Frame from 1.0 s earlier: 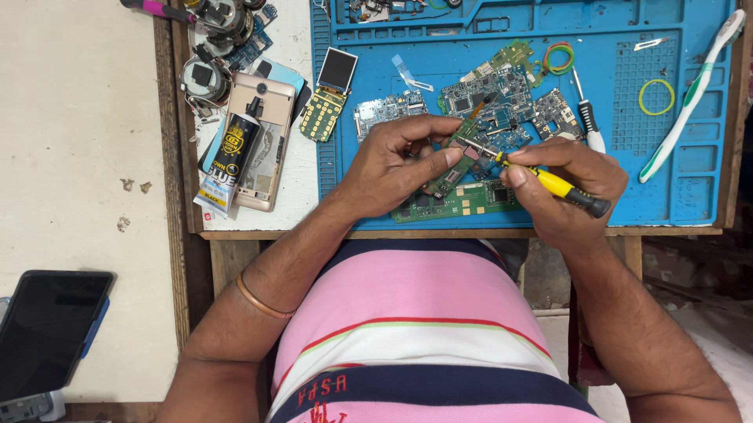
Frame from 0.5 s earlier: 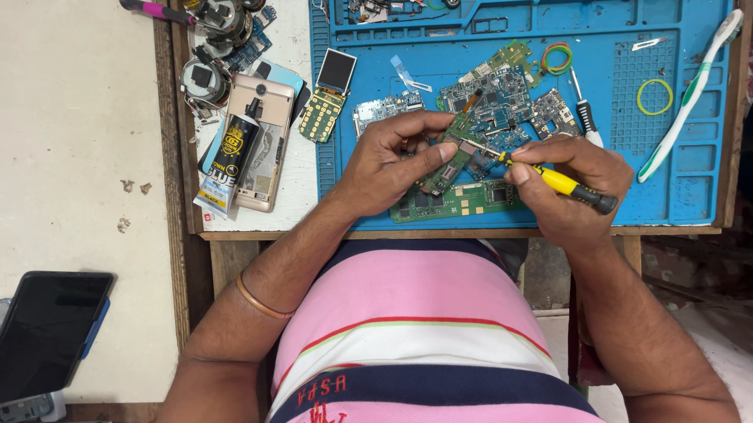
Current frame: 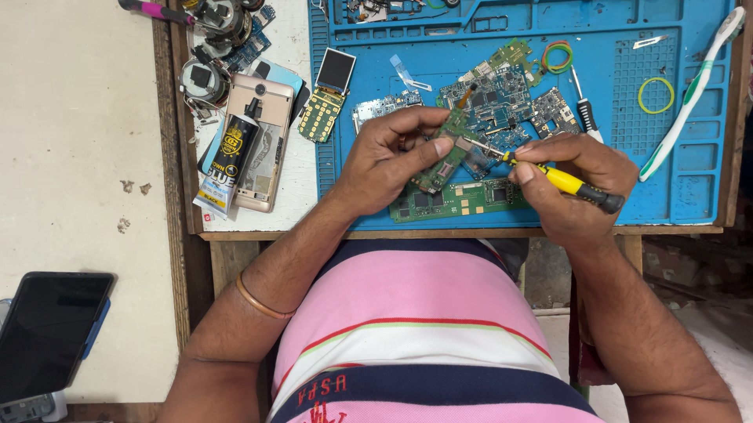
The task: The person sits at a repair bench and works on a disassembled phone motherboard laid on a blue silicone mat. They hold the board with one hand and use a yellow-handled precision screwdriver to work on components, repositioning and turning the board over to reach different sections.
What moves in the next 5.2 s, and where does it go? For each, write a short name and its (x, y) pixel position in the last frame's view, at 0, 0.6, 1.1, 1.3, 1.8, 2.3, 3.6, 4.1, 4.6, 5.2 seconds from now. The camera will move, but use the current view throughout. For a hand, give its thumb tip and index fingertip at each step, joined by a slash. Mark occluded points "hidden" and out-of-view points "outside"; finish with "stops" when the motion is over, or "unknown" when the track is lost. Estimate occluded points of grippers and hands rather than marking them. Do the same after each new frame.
green phone motherboard with orange flex cable: (444, 152) (441, 149) (445, 152) (443, 150) (447, 145) (449, 147) (454, 143) (454, 145) (442, 131) (436, 127)
yellow-handled precision screwdriver: (549, 175) (550, 175) (550, 176) (550, 175) (551, 177) (540, 179) (521, 188) (520, 189) (535, 182) (525, 189)
left hand: (444, 147)/(456, 122) (440, 142)/(452, 117) (444, 147)/(455, 123) (442, 141)/(452, 116) (443, 144)/(448, 101) (445, 152)/(451, 104) (451, 164)/(452, 102) (453, 165)/(453, 105) (437, 134)/(439, 89) (433, 127)/(430, 85)
right hand: (525, 165)/(527, 155) (525, 165)/(530, 159) (524, 165)/(525, 159) (526, 163)/(528, 157) (526, 165)/(530, 159) (514, 170)/(518, 159) (495, 181)/(501, 165) (495, 179)/(501, 165) (510, 174)/(515, 161) (498, 179)/(502, 168)

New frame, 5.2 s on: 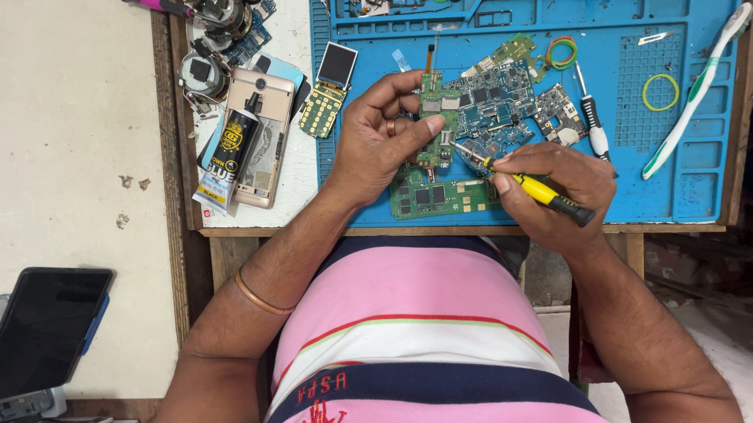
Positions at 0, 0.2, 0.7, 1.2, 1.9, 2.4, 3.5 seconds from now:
green phone motherboard with orange flex cable: (438, 122) (438, 122) (436, 122) (436, 123) (453, 108) (456, 111) (449, 107)
yellow-handled precision screwdriver: (527, 184) (528, 182) (531, 181) (523, 188) (536, 175) (523, 180) (512, 189)
left hand: (434, 123)/(431, 79) (436, 124)/(435, 81) (432, 122)/(429, 78) (435, 121)/(428, 103) (433, 121)/(444, 97) (438, 123)/(440, 118) (434, 117)/(432, 112)
right hand: (500, 175)/(504, 164) (504, 172)/(507, 161) (504, 171)/(508, 160) (497, 175)/(501, 166) (510, 164)/(518, 152) (499, 170)/(507, 158) (490, 178)/(493, 170)

